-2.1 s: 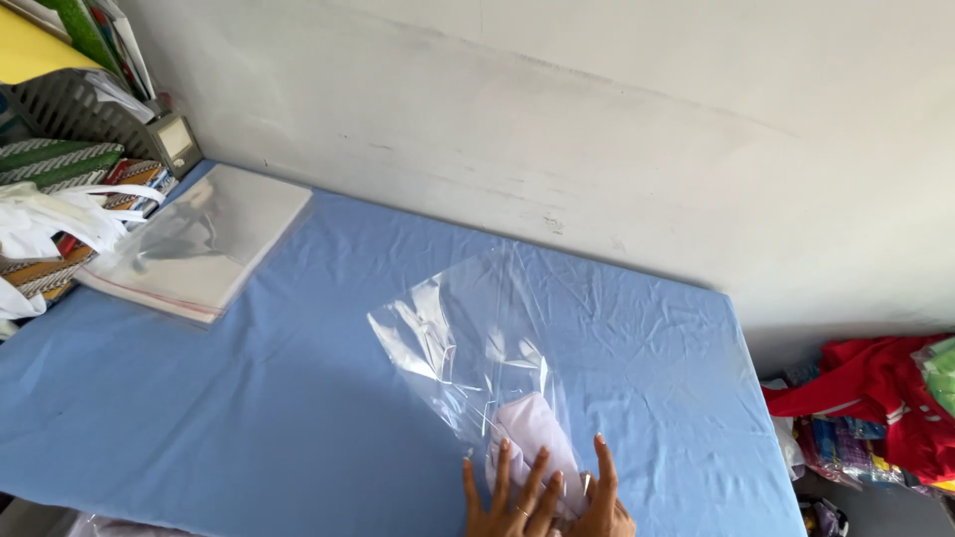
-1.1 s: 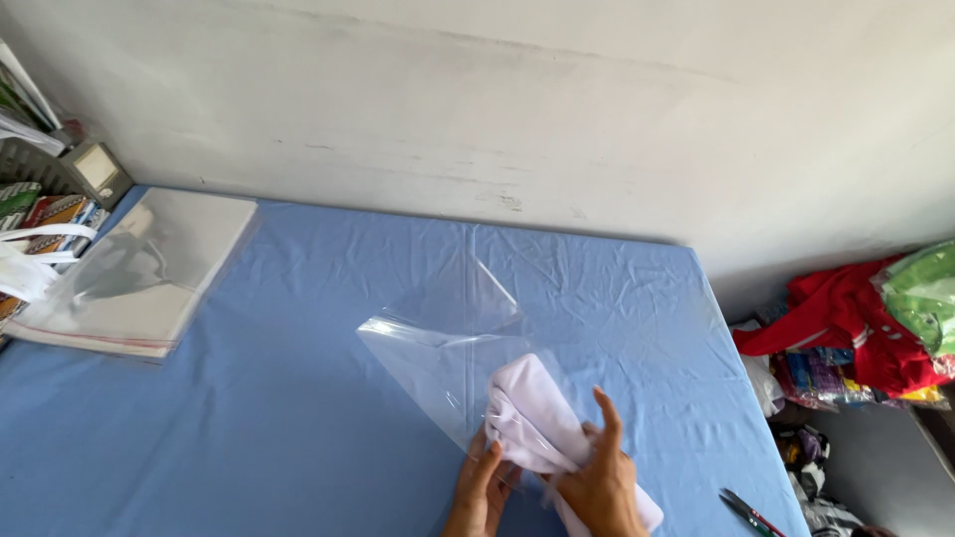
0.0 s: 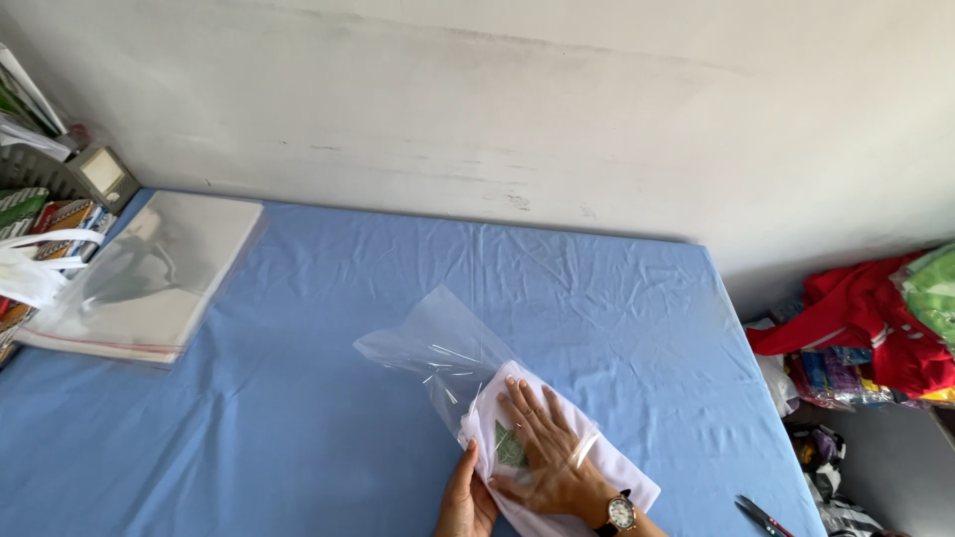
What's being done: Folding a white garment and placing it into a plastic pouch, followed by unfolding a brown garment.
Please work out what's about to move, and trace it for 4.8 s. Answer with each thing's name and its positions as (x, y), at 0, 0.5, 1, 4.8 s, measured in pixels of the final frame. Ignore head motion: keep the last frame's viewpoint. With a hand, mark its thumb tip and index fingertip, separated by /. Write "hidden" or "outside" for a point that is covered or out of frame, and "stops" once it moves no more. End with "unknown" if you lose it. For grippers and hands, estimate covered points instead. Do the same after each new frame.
white garment with green emblem: (552, 455) (549, 460) (550, 462) (524, 472)
clear plastic pouch: (475, 400) (472, 407) (473, 405) (480, 435)
left hand: (474, 442)/(492, 431) (483, 446)/(492, 433) (485, 448)/(493, 436) (479, 506)/(415, 475)
right hand: (488, 482)/(494, 407) (481, 479)/(473, 414) (474, 477)/(443, 455) (592, 478)/(583, 460)

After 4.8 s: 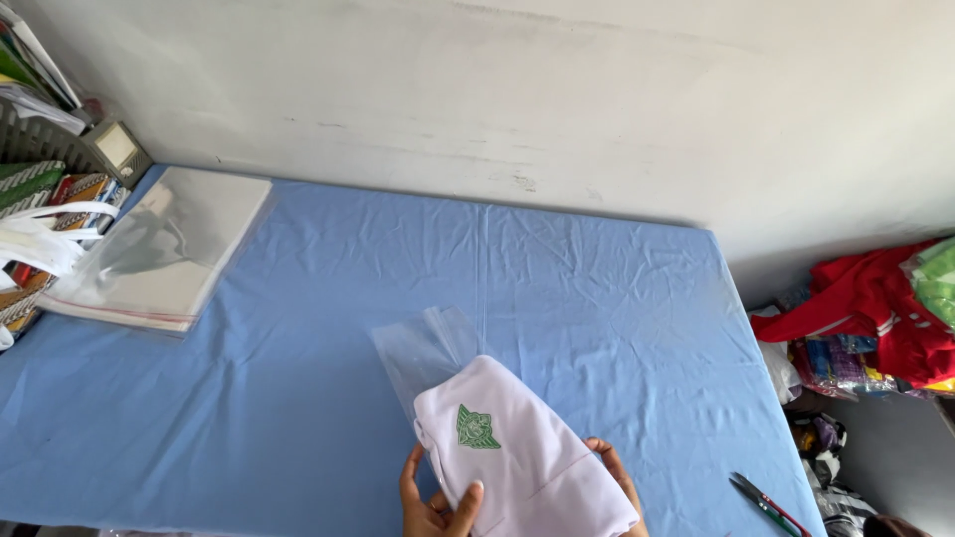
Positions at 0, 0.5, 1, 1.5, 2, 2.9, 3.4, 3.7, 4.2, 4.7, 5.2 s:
white garment with green emblem: (522, 455) (532, 461) (540, 429) (545, 451) (546, 434) (530, 463) (491, 443) (488, 427) (487, 441) (489, 441) (516, 448)
clear plastic pouch: (480, 418) (489, 430) (515, 432) (524, 445) (541, 493) (519, 487) (475, 466) (465, 447) (466, 459) (478, 451) (496, 465)
left hand: (477, 486)/(416, 454) (463, 467)/(471, 438) (436, 470)/(490, 395) (451, 452)/(482, 418) (484, 459)/(483, 414) (436, 434)/(438, 384) (505, 333)/(492, 287) (516, 486)/(486, 419) (481, 377)/(469, 359) (496, 357)/(486, 366) (478, 407)/(495, 351)
right hand: (590, 463)/(582, 446) (606, 443)/(600, 445) (639, 363)/(653, 412) (645, 375)/(674, 425) (659, 397)/(678, 442) (642, 424)/(685, 461) (615, 419)/(612, 455) (573, 409)/(580, 375) (577, 406)/(588, 419) (568, 443)/(572, 437) (615, 440)/(618, 402)

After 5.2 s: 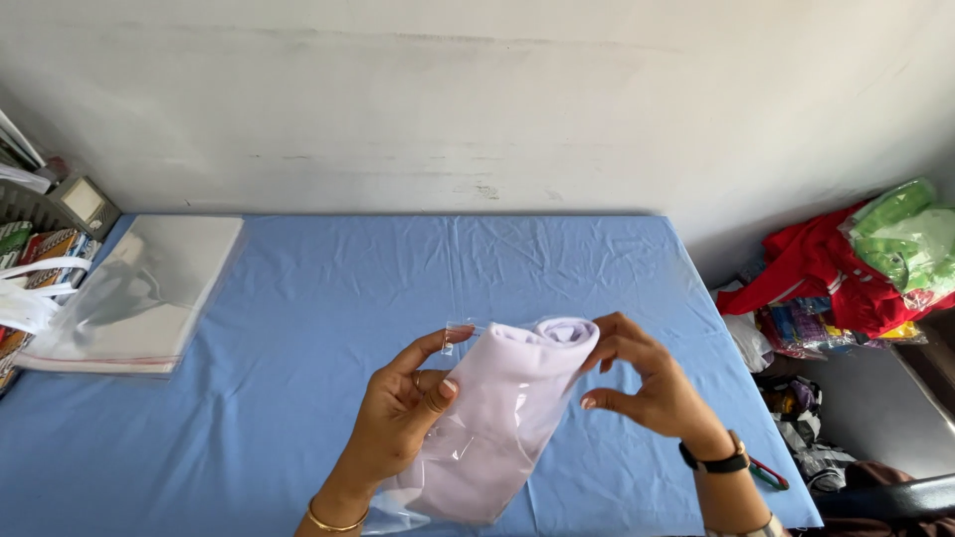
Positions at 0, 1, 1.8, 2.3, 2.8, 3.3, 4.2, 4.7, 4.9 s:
white garment with green emblem: (497, 418) (503, 394) (467, 413) (443, 415) (447, 414) (487, 364) (486, 362) (510, 342) (509, 351)
clear plastic pouch: (480, 436) (499, 400) (461, 415) (439, 417) (440, 416) (488, 371) (486, 366) (514, 347) (510, 356)
left hand: (456, 382)/(468, 334) (398, 338)/(434, 313) (520, 423)/(493, 381) (535, 438)/(528, 415) (517, 455)/(522, 462) (399, 408)/(411, 424) (460, 404)/(418, 361) (541, 397)/(529, 340) (523, 360)/(514, 318)
right hand: (585, 400)/(585, 366) (624, 387)/(620, 380) (571, 408)/(573, 389) (560, 396)/(546, 390) (519, 356)/(512, 353) (555, 313)/(546, 314) (550, 319)/(559, 330) (612, 326)/(610, 312) (611, 383)/(601, 376)

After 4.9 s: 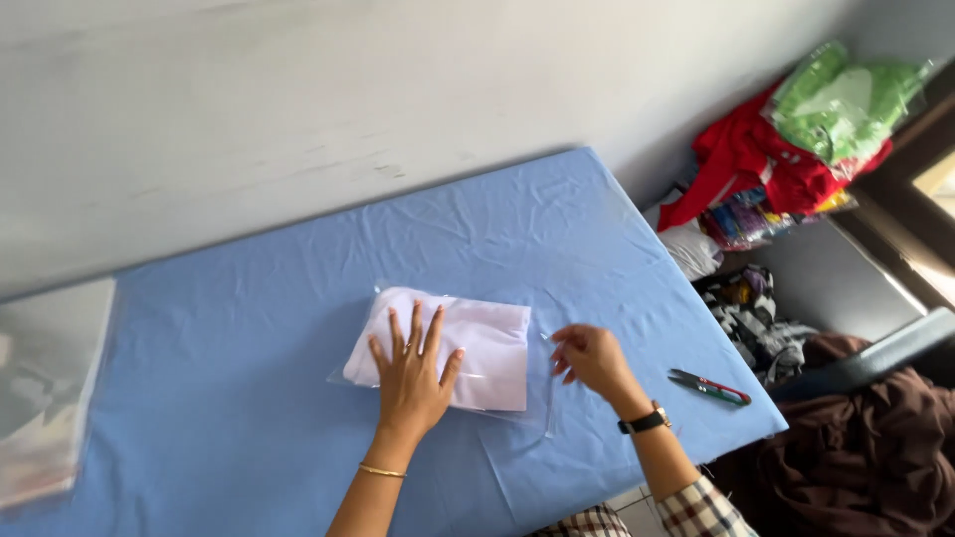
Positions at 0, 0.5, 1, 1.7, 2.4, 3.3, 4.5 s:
white garment with green emblem: (443, 351) (451, 343) (445, 344) (432, 365) (434, 364) (416, 368) (416, 368)
clear plastic pouch: (446, 355) (438, 347) (434, 349) (438, 366) (438, 366) (441, 376) (427, 367)
left hand: (460, 356)/(440, 312) (457, 363)/(437, 323) (455, 368)/(436, 328) (480, 368)/(449, 317) (465, 338)/(431, 297) (566, 484)/(564, 453) (508, 442)/(508, 404)
right hand: (561, 346)/(551, 340) (521, 351)/(521, 367) (516, 356)/(516, 355) (507, 392)/(514, 337) (484, 377)/(497, 320) (524, 406)/(510, 380) (530, 369)/(522, 339)

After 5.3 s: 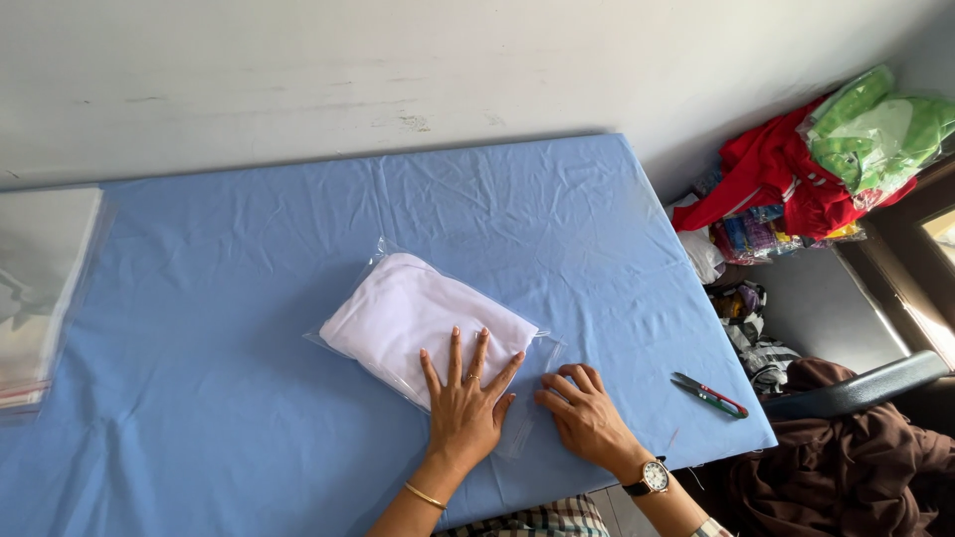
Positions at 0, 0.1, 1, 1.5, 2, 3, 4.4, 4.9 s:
white garment with green emblem: (425, 331) (426, 332) (427, 333) (426, 332) (425, 332) (424, 332) (442, 337) (452, 344)
clear plastic pouch: (431, 339) (432, 339) (433, 340) (432, 339) (432, 339) (432, 339) (448, 347) (452, 356)
left hand: (513, 392)/(525, 350) (513, 392)/(525, 351) (513, 392)/(525, 351) (512, 392)/(525, 351) (511, 393)/(524, 352) (510, 393)/(523, 352) (511, 418)/(530, 379) (482, 500)/(493, 448)
right hand: (553, 399)/(537, 398) (553, 400)/(544, 404) (551, 406)/(538, 405) (548, 407)/(532, 401) (548, 409)/(532, 406) (555, 399)/(534, 411) (572, 469)/(545, 470) unknown

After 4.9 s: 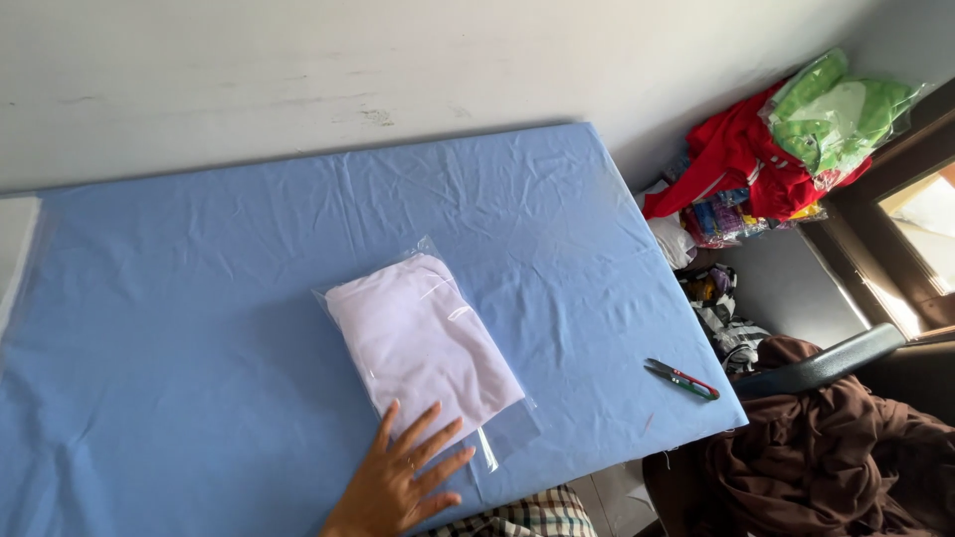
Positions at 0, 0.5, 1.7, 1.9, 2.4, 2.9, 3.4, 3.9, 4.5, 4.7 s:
white garment with green emblem: (422, 351) (426, 361) (425, 371) (426, 370) (427, 370) (426, 372) (464, 373) (466, 381) stops
clear plastic pouch: (427, 359) (430, 368) (424, 368) (425, 367) (427, 367) (426, 369) (464, 373) (466, 381) stops
left hand: (463, 505)/(472, 451) (433, 514)/(431, 508) (376, 474)/(387, 469) (379, 460)/(386, 461) (374, 462)/(365, 462) (399, 454)/(391, 484) (390, 425)/(363, 372) (436, 366)/(417, 318) stops

